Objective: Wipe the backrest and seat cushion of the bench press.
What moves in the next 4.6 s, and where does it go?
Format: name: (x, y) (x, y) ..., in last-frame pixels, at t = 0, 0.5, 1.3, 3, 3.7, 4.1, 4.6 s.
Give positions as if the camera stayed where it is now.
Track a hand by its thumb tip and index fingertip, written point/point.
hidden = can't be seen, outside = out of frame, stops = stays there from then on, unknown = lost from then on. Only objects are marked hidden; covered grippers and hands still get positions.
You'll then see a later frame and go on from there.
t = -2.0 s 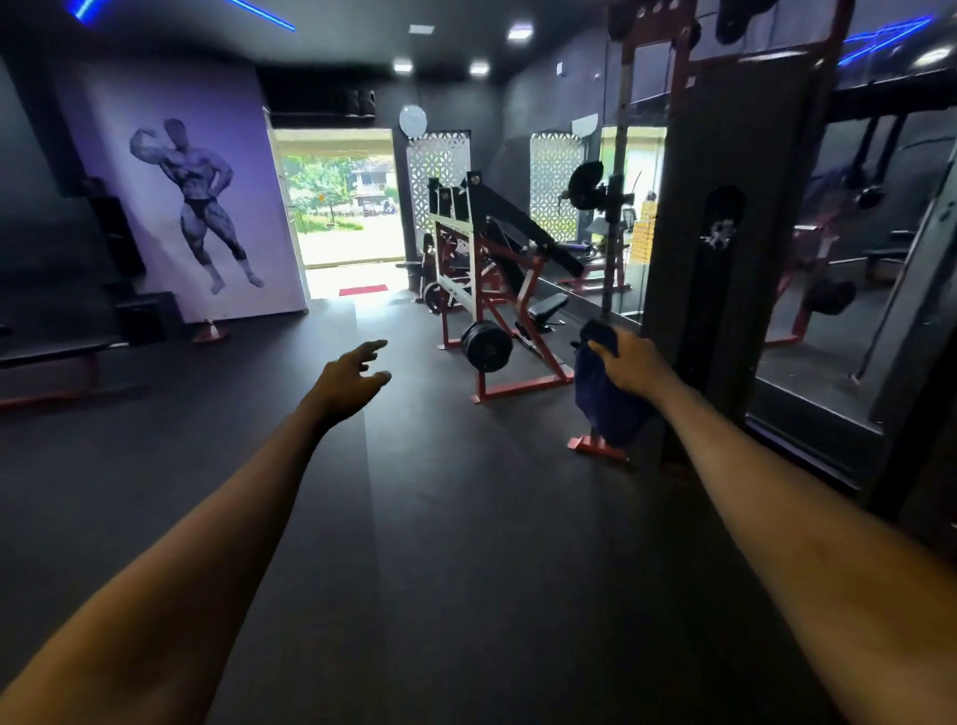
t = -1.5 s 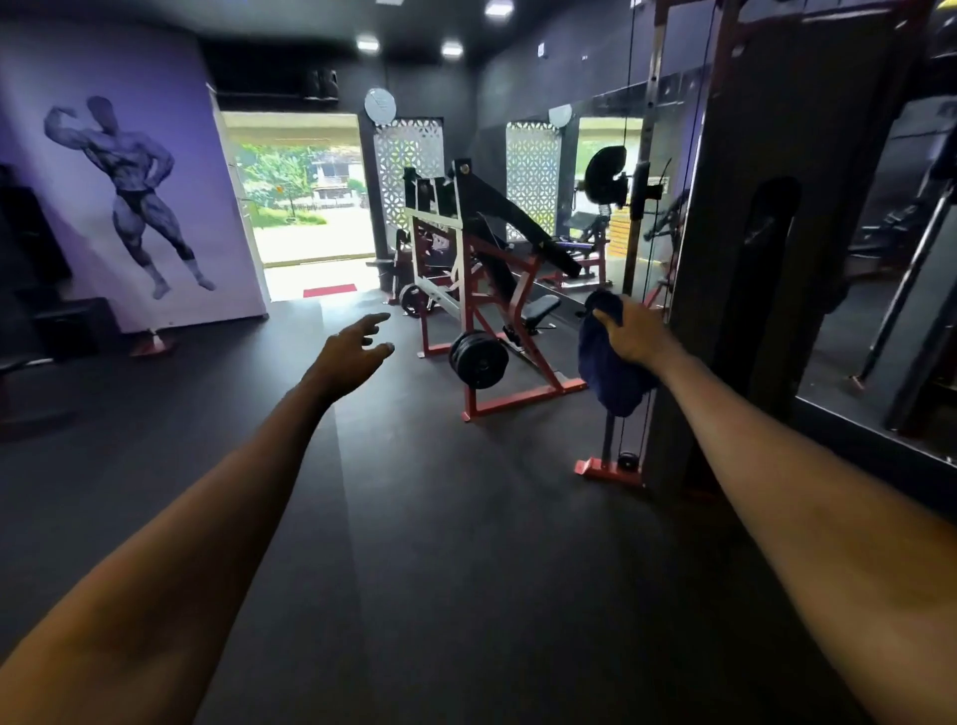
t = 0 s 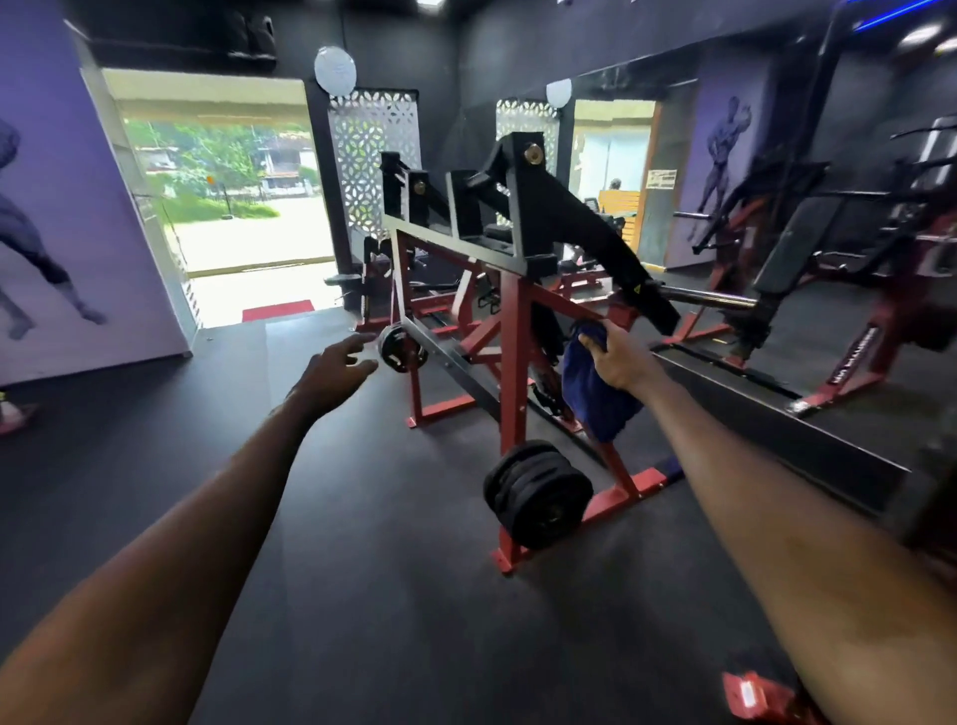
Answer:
blue and dark grey cloth: (595, 386) (453, 309) (359, 265) (409, 228) (465, 220) (492, 219) (509, 224)
left hand: (375, 366)/(378, 340) (312, 298)/(313, 284) (271, 258)/(273, 249) (372, 219)/(375, 215) (447, 214)/(452, 211) (490, 212)/(496, 209) (529, 216)/(534, 213)
right hand: (583, 341)/(588, 341) (440, 280)/(446, 281) (352, 245)/(358, 246) (410, 217)/(414, 219) (467, 208)/(472, 210) (495, 209)/(500, 211) (512, 213)/(515, 216)

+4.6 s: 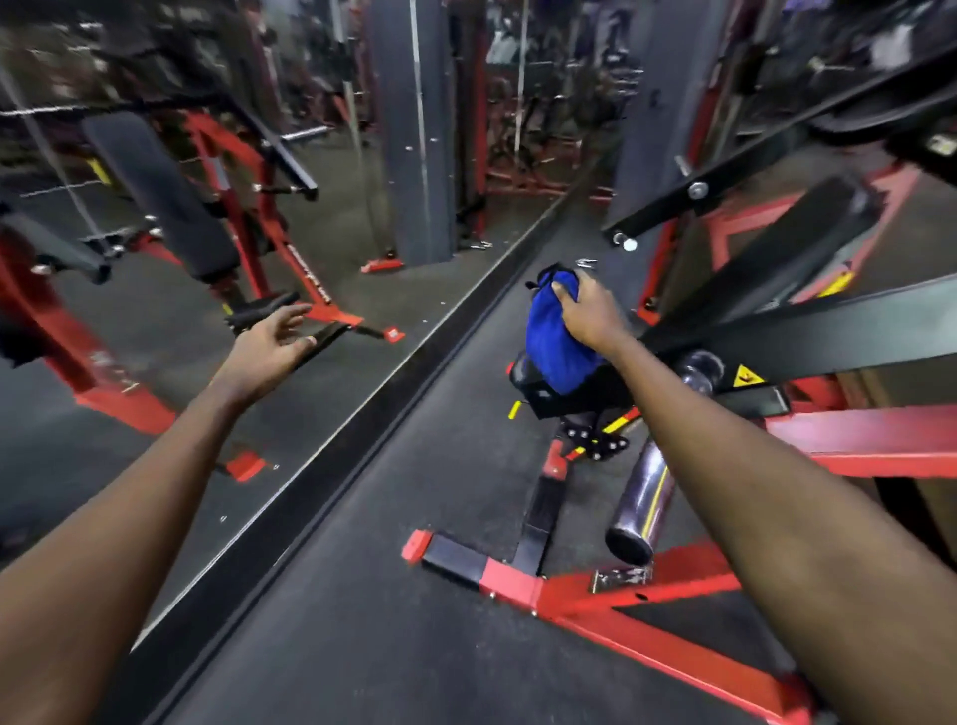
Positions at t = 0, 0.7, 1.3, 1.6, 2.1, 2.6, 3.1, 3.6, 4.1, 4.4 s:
blue and dark grey cloth: (558, 335) (623, 305) (640, 285) (667, 267) (688, 249) (763, 211) (830, 209) (827, 209) (826, 207) (825, 195)
left hand: (313, 350)/(315, 316) (438, 262)/(446, 240) (503, 225)/(513, 210) (541, 213)/(552, 200) (606, 203)/(620, 193) (682, 211)/(701, 202) (759, 213)/(780, 195) (772, 221)/(800, 201) stops
right hand: (557, 286)/(557, 285) (631, 265)/(637, 264) (655, 247)/(668, 247) (683, 234)/(699, 235) (707, 218)/(722, 224) (780, 190)/(794, 193) (811, 213)/(847, 191) (816, 222)/(850, 185) (823, 210)/(856, 182) (812, 201)/(839, 174)

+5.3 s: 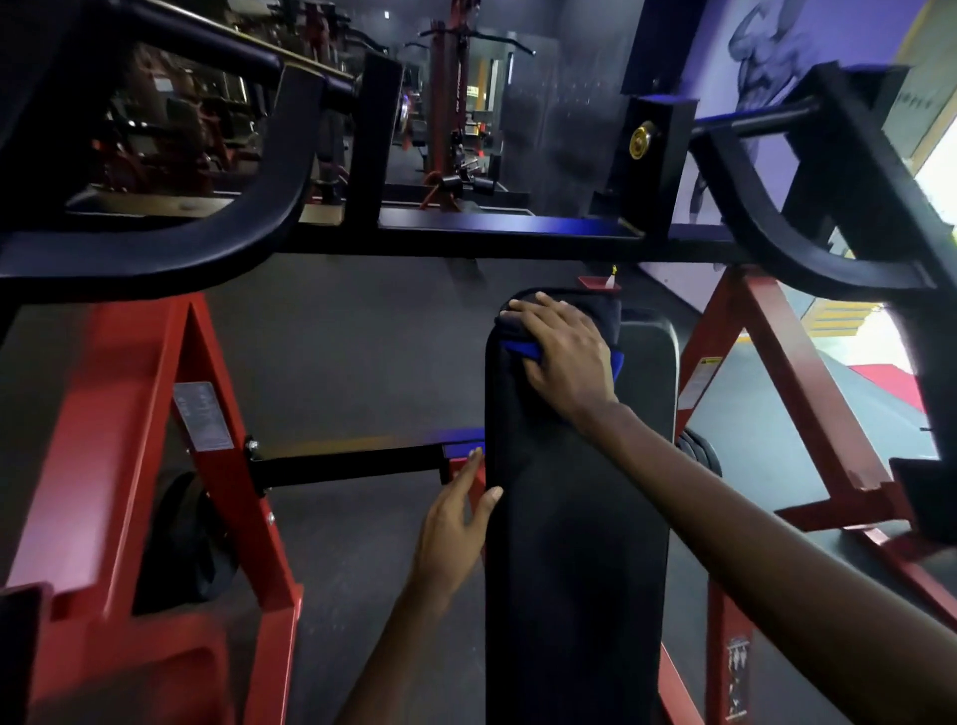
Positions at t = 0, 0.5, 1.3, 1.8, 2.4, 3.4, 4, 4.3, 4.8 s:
blue and dark grey cloth: (565, 336) (578, 361) (646, 415) (646, 364) (644, 404) (662, 457) (644, 445) (594, 411) (555, 442)
left hand: (493, 488)/(472, 446) (499, 435)/(474, 394) (537, 395)/(487, 344) (537, 396)/(489, 345) (536, 395)/(489, 345) (537, 485)/(492, 438) (539, 526)/(490, 476) (538, 537)/(488, 500) (552, 614)/(483, 597)
right hand: (531, 358)/(508, 318) (577, 350)/(549, 300) (662, 402)/(681, 361) (642, 343)/(635, 302) (656, 376)/(671, 336) (651, 468)/(629, 408) (640, 464)/(603, 412) (585, 414)/(547, 374) (533, 461)/(495, 428)

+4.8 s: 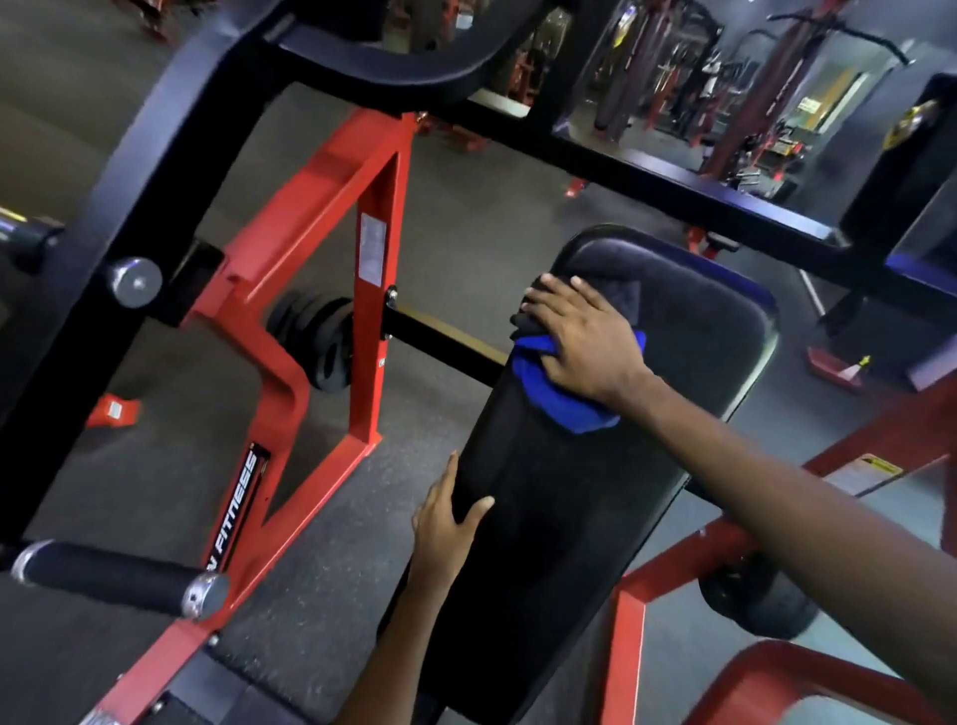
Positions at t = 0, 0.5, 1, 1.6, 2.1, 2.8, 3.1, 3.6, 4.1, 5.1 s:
blue and dark grey cloth: (576, 356) (523, 436) (539, 463) (620, 529) (644, 503) (690, 451) (722, 338) (702, 320) (544, 372) (506, 478)
left hand: (491, 496)/(454, 455) (472, 520)/(439, 494) (475, 524)/(439, 491) (525, 471)/(461, 425) (524, 472)/(464, 423) (532, 476)/(481, 407) (547, 454)/(492, 388) (549, 444)/(490, 388) (500, 527)/(449, 471) (441, 591)/(408, 554)
right hand: (544, 354)/(533, 316) (503, 456)/(486, 413) (542, 476)/(510, 421) (616, 552)/(612, 479) (639, 518)/(677, 462) (696, 443)/(742, 389) (720, 310)/(734, 274) (693, 314)/(707, 261) (520, 394)/(503, 349) (490, 486)/(476, 430)

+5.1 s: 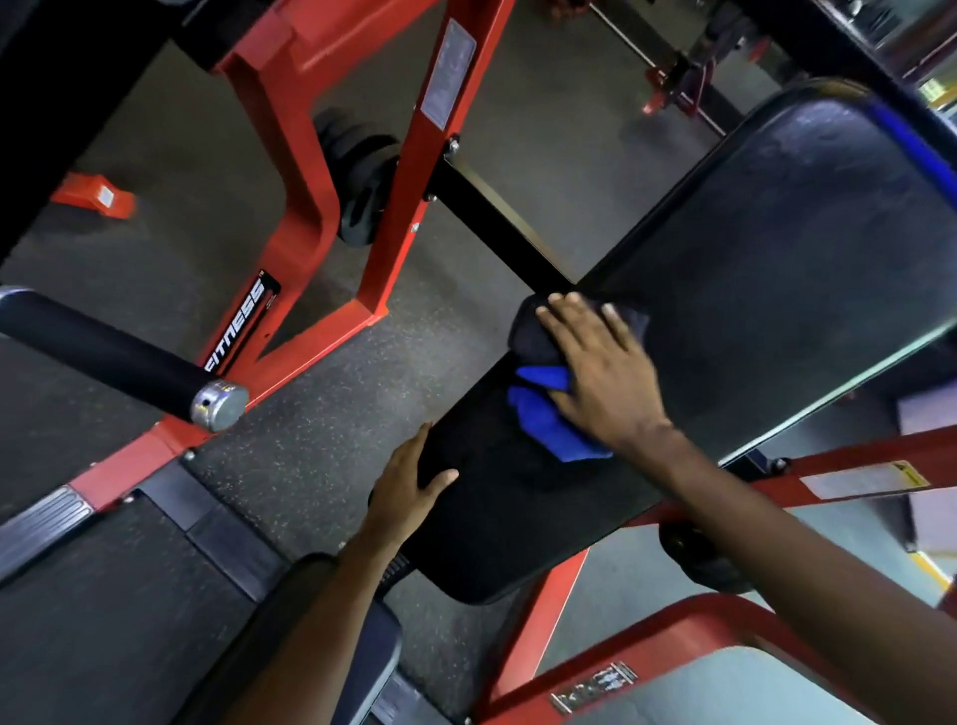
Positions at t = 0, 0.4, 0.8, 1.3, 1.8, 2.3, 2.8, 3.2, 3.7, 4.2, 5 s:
blue and dark grey cloth: (571, 377) (487, 410) (547, 378) (460, 454) (612, 475) (685, 451) (732, 434) (607, 520) (645, 507) (649, 474) (478, 463)
left hand: (455, 472)/(425, 427) (443, 490)/(409, 446) (431, 496)/(400, 451) (394, 515)/(380, 475) (492, 414)/(485, 369) (562, 432)/(536, 340) (559, 436)/(537, 337) (555, 434)/(538, 339) (513, 456)/(505, 358) (469, 492)/(436, 420) (434, 522)/(377, 488)
right hand: (550, 381)/(552, 315) (463, 439)/(468, 410) (525, 392)/(524, 344) (455, 475)/(441, 427) (599, 499)/(621, 422) (691, 452)/(763, 451) (774, 425)/(818, 425) (614, 512)/(672, 507) (626, 516)/(675, 472) (620, 480)/(646, 413) (461, 474)/(442, 423)

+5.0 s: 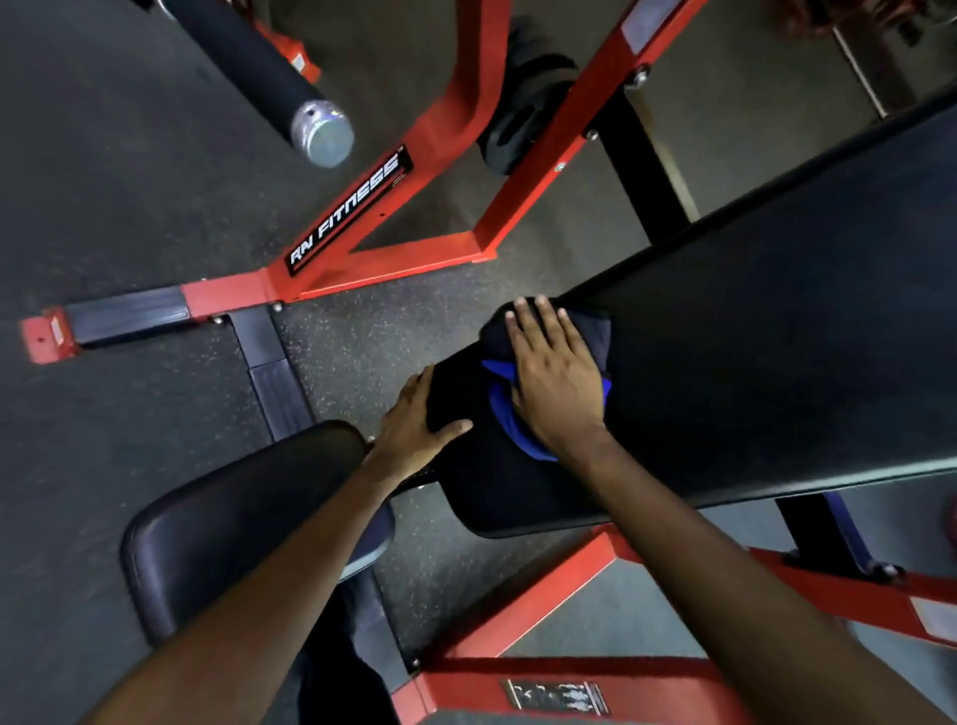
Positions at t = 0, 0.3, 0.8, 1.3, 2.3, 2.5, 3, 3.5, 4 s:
blue and dark grey cloth: (544, 377) (595, 349) (567, 347) (672, 324) (451, 403) (466, 410) (465, 456) (502, 451) (567, 450)
left hand: (473, 420)/(429, 370) (462, 438)/(421, 374) (467, 438)/(421, 378) (447, 446)/(414, 384) (317, 500)/(306, 444) (309, 503)/(304, 445) (312, 505)/(304, 443) (341, 476)/(327, 433) (502, 359)/(498, 312)
right hand: (522, 380)/(524, 318) (576, 351)/(574, 284) (540, 355)/(552, 301) (603, 331)/(610, 267) (434, 423)/(425, 380) (433, 428)/(429, 385) (455, 471)/(433, 430) (487, 460)/(468, 411) (545, 468)/(569, 396)

